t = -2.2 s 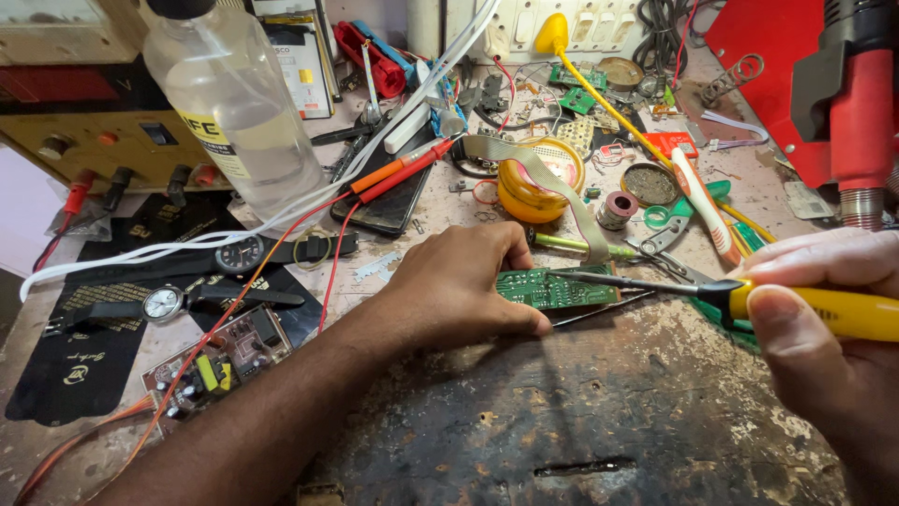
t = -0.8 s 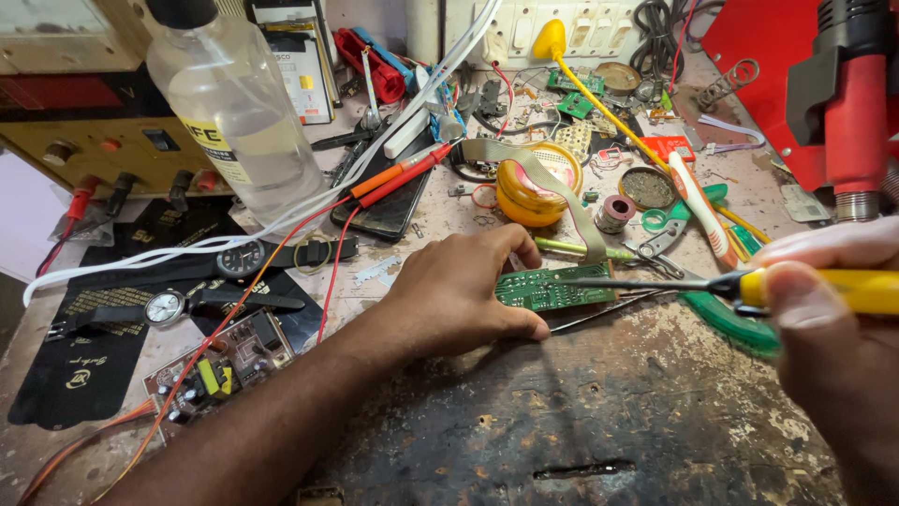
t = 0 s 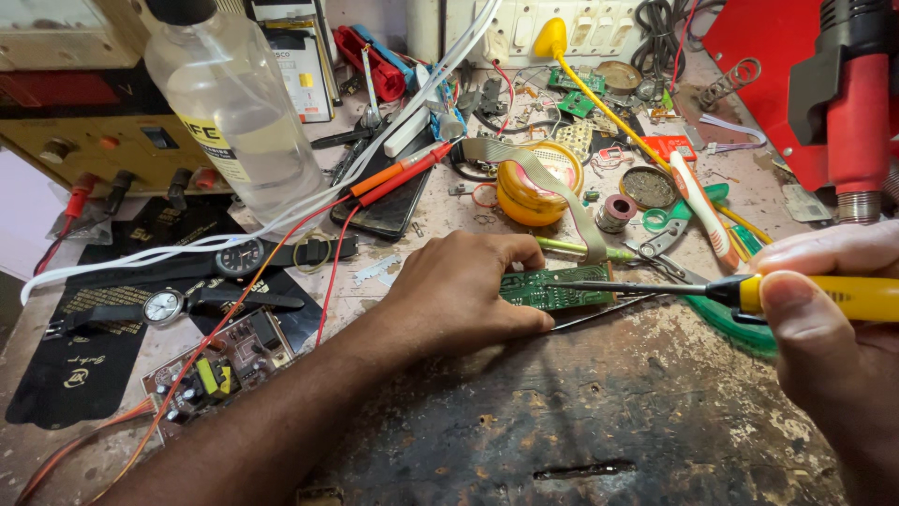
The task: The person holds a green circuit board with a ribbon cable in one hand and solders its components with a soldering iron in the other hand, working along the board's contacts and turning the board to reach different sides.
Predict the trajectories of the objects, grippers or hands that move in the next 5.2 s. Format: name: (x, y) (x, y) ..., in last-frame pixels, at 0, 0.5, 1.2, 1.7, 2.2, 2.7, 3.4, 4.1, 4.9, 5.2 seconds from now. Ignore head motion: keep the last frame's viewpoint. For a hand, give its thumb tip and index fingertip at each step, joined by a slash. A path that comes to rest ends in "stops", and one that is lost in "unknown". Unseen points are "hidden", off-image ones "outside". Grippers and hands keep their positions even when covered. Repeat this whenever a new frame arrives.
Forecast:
green circuit board with ribbon cable: (549, 288) (548, 291) (575, 232) (570, 236) (563, 237) (565, 232) (556, 228) (551, 229) (553, 226) (561, 226)
yellow-handled soldering iron: (751, 294) (767, 271) (852, 219) (824, 200) (816, 200) (828, 203) (824, 210) stops
left hand: (544, 333)/(533, 270) (541, 307)/(577, 267) (564, 264)/(563, 202) (579, 280)/(553, 201) (580, 286)/(557, 208) (571, 274)/(551, 208) (566, 271)/(546, 212) (565, 271)/(539, 215) (561, 266)/(540, 210) (562, 271)/(549, 209)
right hand: (779, 276)/(791, 279) (801, 255)/(811, 253) outside/(859, 241) (887, 188)/(862, 212) (872, 181)/(839, 207) (896, 182)/(863, 212) (885, 192)/(855, 220) (878, 191)/(843, 221) (894, 190)/(861, 218) (888, 192)/(859, 218)

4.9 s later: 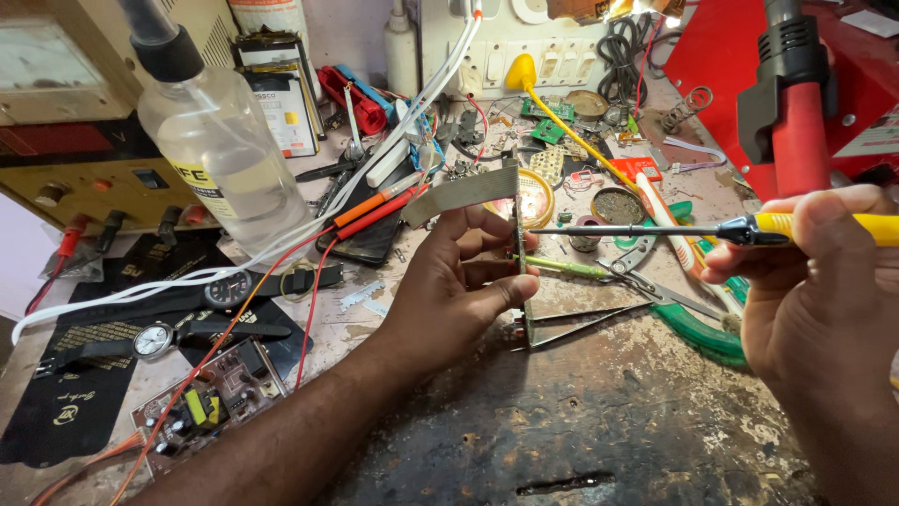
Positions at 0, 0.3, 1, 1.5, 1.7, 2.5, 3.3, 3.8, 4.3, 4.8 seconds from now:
green circuit board with ribbon cable: (521, 250) (528, 249) (529, 258) (513, 257) (514, 262) (520, 273) (520, 274) (518, 266) stops
yellow-handled soldering iron: (763, 228) (759, 229) (758, 235) (728, 259) (722, 261) (749, 262) (747, 263) (784, 244) (743, 251) (734, 250)
left hand: (531, 287)/(508, 235) (531, 291)/(517, 234) (515, 274)/(519, 233) (490, 239)/(516, 225) (493, 242)/(516, 229) (496, 262)/(519, 238) (497, 263)/(521, 237) (493, 260)/(514, 234) (493, 258)/(524, 231) (503, 256)/(522, 226)
right hand: (818, 209)/(795, 234) (814, 211)/(794, 234) (802, 215)/(789, 232) (751, 252)/(768, 253) (746, 259)/(766, 253) (781, 251)/(774, 250) (783, 247)/(776, 246) (814, 228)/(798, 245) (790, 235)/(787, 251) (780, 244)/(773, 253)

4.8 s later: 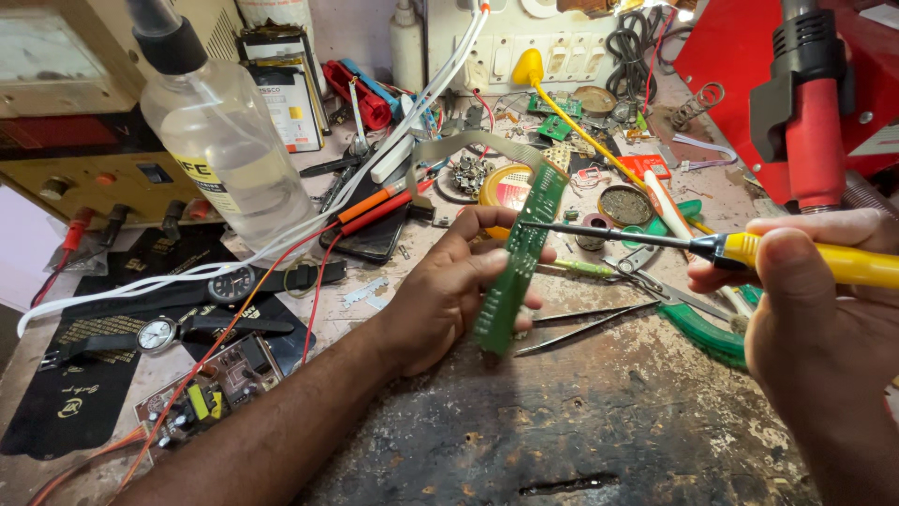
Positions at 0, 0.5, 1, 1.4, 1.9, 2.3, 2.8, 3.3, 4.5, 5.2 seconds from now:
green circuit board with ribbon cable: (520, 259) (525, 250) (526, 245) (528, 243) (522, 246) (526, 247) (524, 249) (521, 249) (542, 270) (544, 274)
yellow-handled soldering iron: (735, 249) (738, 235) (766, 224) (748, 228) (761, 224) (752, 225) (758, 239) (735, 271) (814, 219) (807, 214)
left hand: (501, 253)/(521, 222) (519, 266)/(513, 223) (520, 263)/(516, 219) (518, 262)/(516, 213) (520, 258)/(508, 218) (517, 263)/(511, 220) (526, 266)/(514, 229) (529, 267)/(513, 229) (546, 298)/(551, 241) (543, 303)/(554, 253)
right hand: (781, 242)/(775, 252) (798, 221)/(772, 235) (839, 213)/(794, 235) (810, 212)/(785, 232) (825, 208)/(800, 227) (813, 205)/(793, 230) (804, 221)/(797, 227) (759, 266)/(808, 258) (895, 214)/(845, 230) (896, 204)/(853, 216)

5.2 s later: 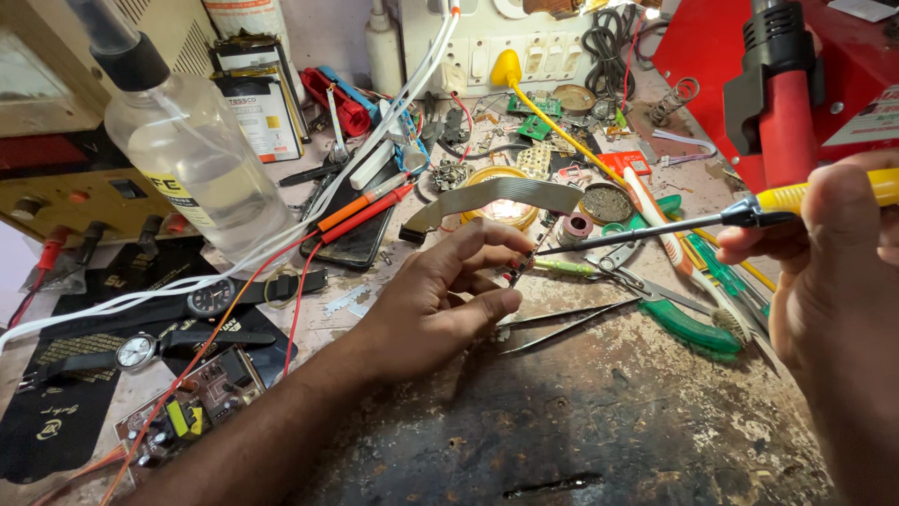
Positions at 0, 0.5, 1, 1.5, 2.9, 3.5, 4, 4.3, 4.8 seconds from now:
green circuit board with ribbon cable: (517, 274) (518, 269) (517, 275) (521, 276) (521, 277) (518, 276) (518, 272) (518, 265) (514, 256)
yellow-handled soldering iron: (766, 207) (763, 208) (766, 207) (753, 211) (744, 216) (735, 220) (736, 224) (734, 227) (724, 235)
left hand: (517, 303)/(527, 253) (511, 296)/(521, 243) (504, 287)/(509, 247) (511, 288)/(513, 247) (513, 282)/(511, 253) (504, 274)/(507, 249) (504, 266)/(509, 245) (502, 265)/(507, 242) (499, 259)/(502, 231)
right hand: (844, 194)/(809, 206) (843, 198)/(810, 206) (842, 204)/(792, 227) (824, 197)/(805, 203) (810, 189)/(794, 195) (796, 198)/(779, 200) (794, 209)/(787, 202) (794, 210)/(787, 206) (771, 220)/(773, 212)

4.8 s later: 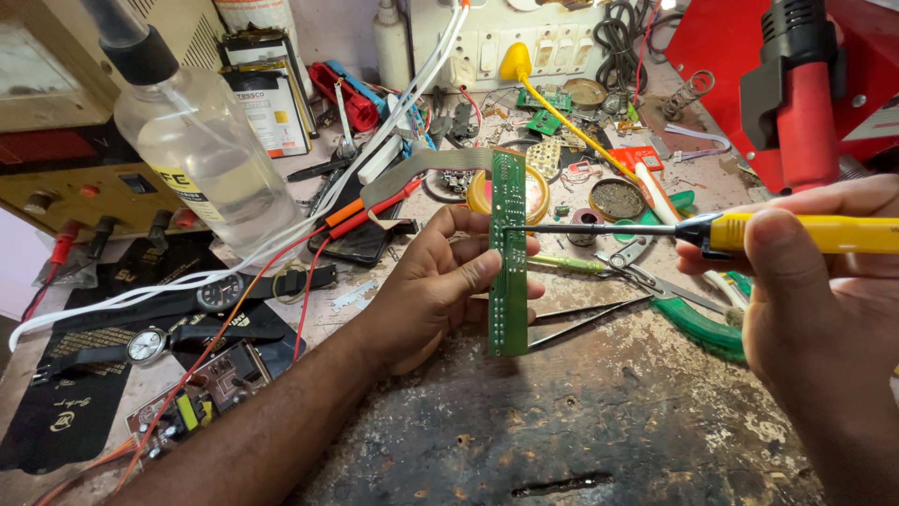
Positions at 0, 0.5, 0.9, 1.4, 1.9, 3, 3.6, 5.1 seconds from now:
yellow-handled soldering iron: (719, 232) (723, 231) (721, 228) (751, 220) (725, 236) (747, 235) (730, 238) (706, 239)
left hand: (493, 256)/(497, 228) (497, 258)/(497, 226) (503, 266)/(497, 228) (503, 255)/(496, 223) (489, 243)/(504, 214) (479, 245)/(510, 221) (498, 264)/(506, 225) (494, 266)/(498, 226)
right hand: (766, 217)/(771, 208) (768, 213)/(779, 214) (784, 219)/(786, 213) (819, 223)/(791, 225) (768, 220)/(792, 215) (804, 219)/(805, 230) (782, 213)/(786, 222) (762, 219)/(768, 223)

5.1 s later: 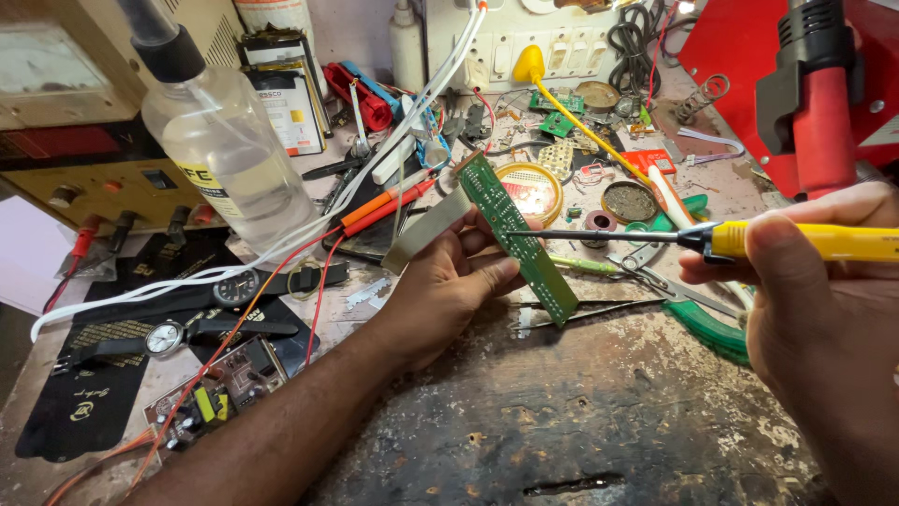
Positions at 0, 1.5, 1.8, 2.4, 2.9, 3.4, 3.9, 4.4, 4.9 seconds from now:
green circuit board with ribbon cable: (517, 239) (513, 239) (514, 239) (513, 241) (516, 243) (503, 226) (482, 214) (487, 242) (528, 286)
yellow-handled soldering iron: (721, 239) (715, 238) (714, 236) (719, 240) (734, 249) (749, 249) (737, 421) outside (646, 332)
left hand: (509, 264)/(513, 224) (517, 268)/(514, 225) (521, 266)/(513, 224) (521, 270)/(518, 223) (524, 271)/(522, 223) (513, 255)/(496, 229) (501, 250)/(489, 216) (508, 274)/(499, 213) (539, 321)/(541, 265)
right hand: (777, 220)/(782, 225) (777, 219)/(776, 223) (774, 219)/(776, 226) (782, 220)/(780, 227) (802, 223)/(795, 232) (837, 227)/(800, 242) (828, 438)/(826, 443) (760, 466)/(793, 460) (588, 376)/(615, 340)

